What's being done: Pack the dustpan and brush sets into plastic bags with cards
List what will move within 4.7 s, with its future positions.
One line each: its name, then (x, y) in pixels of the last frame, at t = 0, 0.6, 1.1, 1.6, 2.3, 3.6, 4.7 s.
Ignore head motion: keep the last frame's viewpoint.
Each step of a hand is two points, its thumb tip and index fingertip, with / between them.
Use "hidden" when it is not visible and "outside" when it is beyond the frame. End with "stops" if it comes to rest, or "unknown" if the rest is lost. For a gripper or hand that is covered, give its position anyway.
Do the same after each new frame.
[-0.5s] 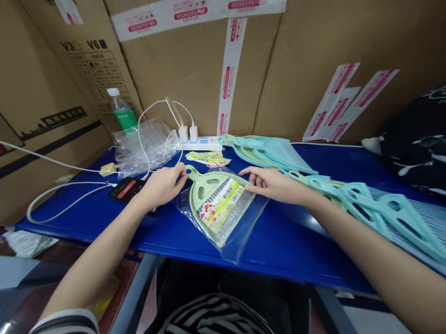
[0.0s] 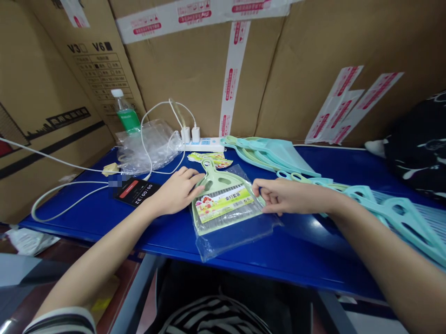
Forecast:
bagged green dustpan and brush set: (223, 201) (233, 199) (234, 199) (234, 199) (236, 197) stops
left hand: (204, 186)/(205, 179) (204, 193)/(212, 184) (181, 195)/(185, 195) (178, 188)/(179, 189) (211, 249)/(214, 220) (213, 208)/(209, 216) (208, 202)/(226, 208)
right hand: (261, 210)/(257, 200) (265, 217)/(278, 215) (267, 223)/(274, 216) (267, 228)/(274, 217) (267, 259)/(271, 232) (255, 219)/(262, 225) (263, 209)/(246, 203)

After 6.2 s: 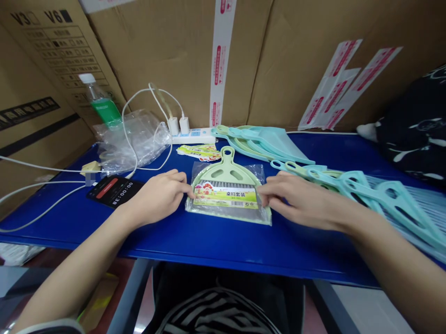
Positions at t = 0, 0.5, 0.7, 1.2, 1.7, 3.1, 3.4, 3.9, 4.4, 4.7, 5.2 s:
left hand: (180, 190)/(192, 199) (190, 191)/(189, 195) (188, 194)/(191, 191) (187, 199)/(187, 194) (190, 191)/(189, 193) (183, 200)/(203, 207) (177, 197)/(191, 208) (177, 194)/(185, 209) (177, 195)/(184, 209) (183, 194)/(186, 203) (208, 214)/(217, 205)
right hand: (264, 198)/(269, 212) (259, 200)/(258, 199) (259, 199)/(256, 196) (259, 203)/(266, 197) (252, 193)/(261, 197) (240, 215)/(241, 210) (250, 212)/(253, 213) (255, 209)/(265, 218) (257, 207)/(273, 216) (251, 203)/(265, 213) (240, 205)/(239, 211)

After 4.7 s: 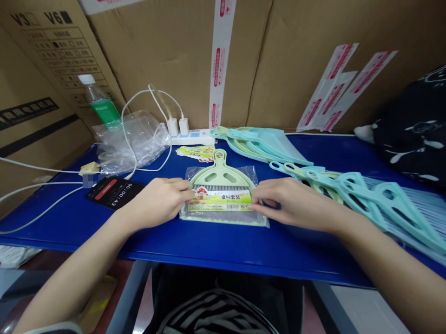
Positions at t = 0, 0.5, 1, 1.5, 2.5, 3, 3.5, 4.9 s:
bagged green dustpan and brush set: (221, 194) (220, 194) (221, 194) (221, 194) (221, 194) (221, 195) (219, 192) (242, 172)
left hand: (183, 196)/(185, 204) (208, 215)/(217, 206) (206, 208)/(210, 202) (194, 201)/(211, 201) (178, 196)/(193, 208) (186, 197)/(184, 208) (192, 197)/(181, 210) (197, 203)/(206, 200)
right hand: (250, 204)/(264, 214) (240, 206)/(239, 212) (240, 205)/(228, 202) (244, 200)/(228, 202) (247, 198)/(267, 215) (250, 197)/(263, 198) (249, 188)/(255, 181) (259, 167)/(250, 155)

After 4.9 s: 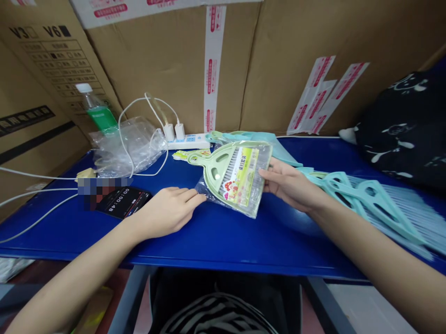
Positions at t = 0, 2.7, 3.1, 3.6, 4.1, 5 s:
bagged green dustpan and brush set: (236, 174) hidden (311, 142) (312, 151) stops
light blue dustpan: (268, 143) (268, 143) (268, 143) (268, 136) (266, 139) (228, 198)
light blue hand brush: (383, 204) (383, 204) (383, 204) (387, 201) (391, 198) (288, 202)
left hand: (193, 206)/(202, 202) (194, 205)/(201, 205) (235, 181)/(237, 180) (264, 153)/(262, 157) (258, 148)/(254, 151) (213, 220)/(213, 224)

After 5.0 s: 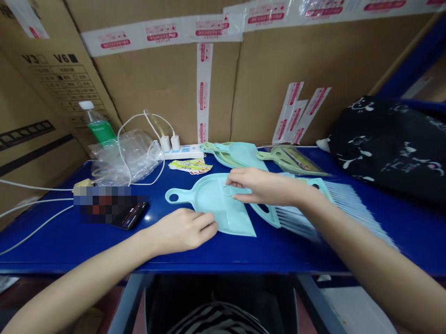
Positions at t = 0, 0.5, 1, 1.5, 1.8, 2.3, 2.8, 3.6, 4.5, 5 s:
light blue dustpan: (220, 203) (226, 222) stops
light blue hand brush: (273, 206) (232, 201) (231, 212) (222, 212) (221, 214) (221, 215) (221, 215) (220, 216) stops
left hand: (208, 224)/(208, 228) (213, 232)/(214, 233) (186, 190)/(184, 201) (190, 190)/(189, 203) (193, 193)/(192, 206) (197, 193)/(198, 203) (196, 195)/(196, 204) (195, 197)/(195, 205) (196, 203)/(197, 207) (194, 205)/(198, 206)
right hand: (233, 196)/(229, 193) (200, 203)/(191, 198) (210, 213)/(198, 205) (204, 214)/(189, 201) (205, 219)/(190, 201) (203, 222)/(191, 198) (203, 224)/(192, 196) (202, 227)/(189, 194) (201, 230)/(190, 192) (200, 233)/(188, 193)

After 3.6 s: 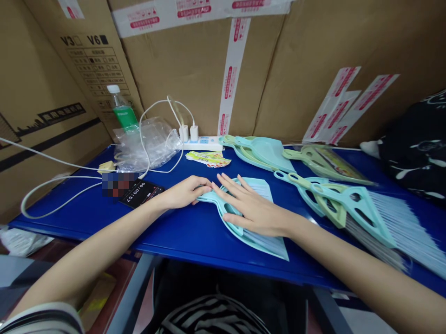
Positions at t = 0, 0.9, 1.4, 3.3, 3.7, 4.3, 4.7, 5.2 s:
yellow printed product card: hidden hidden hidden (254, 190) (253, 215) (257, 217) stops
left hand: (212, 189)/(211, 196) (212, 195)/(212, 199) (210, 197)/(214, 198) (211, 197)/(204, 206) stops
right hand: (218, 220)/(206, 185) (216, 223)/(207, 183) (216, 226)/(205, 183) (253, 202)/(280, 217) (245, 207)/(246, 193) (254, 223)/(242, 190) (252, 221)/(246, 193) (250, 205)/(248, 183)

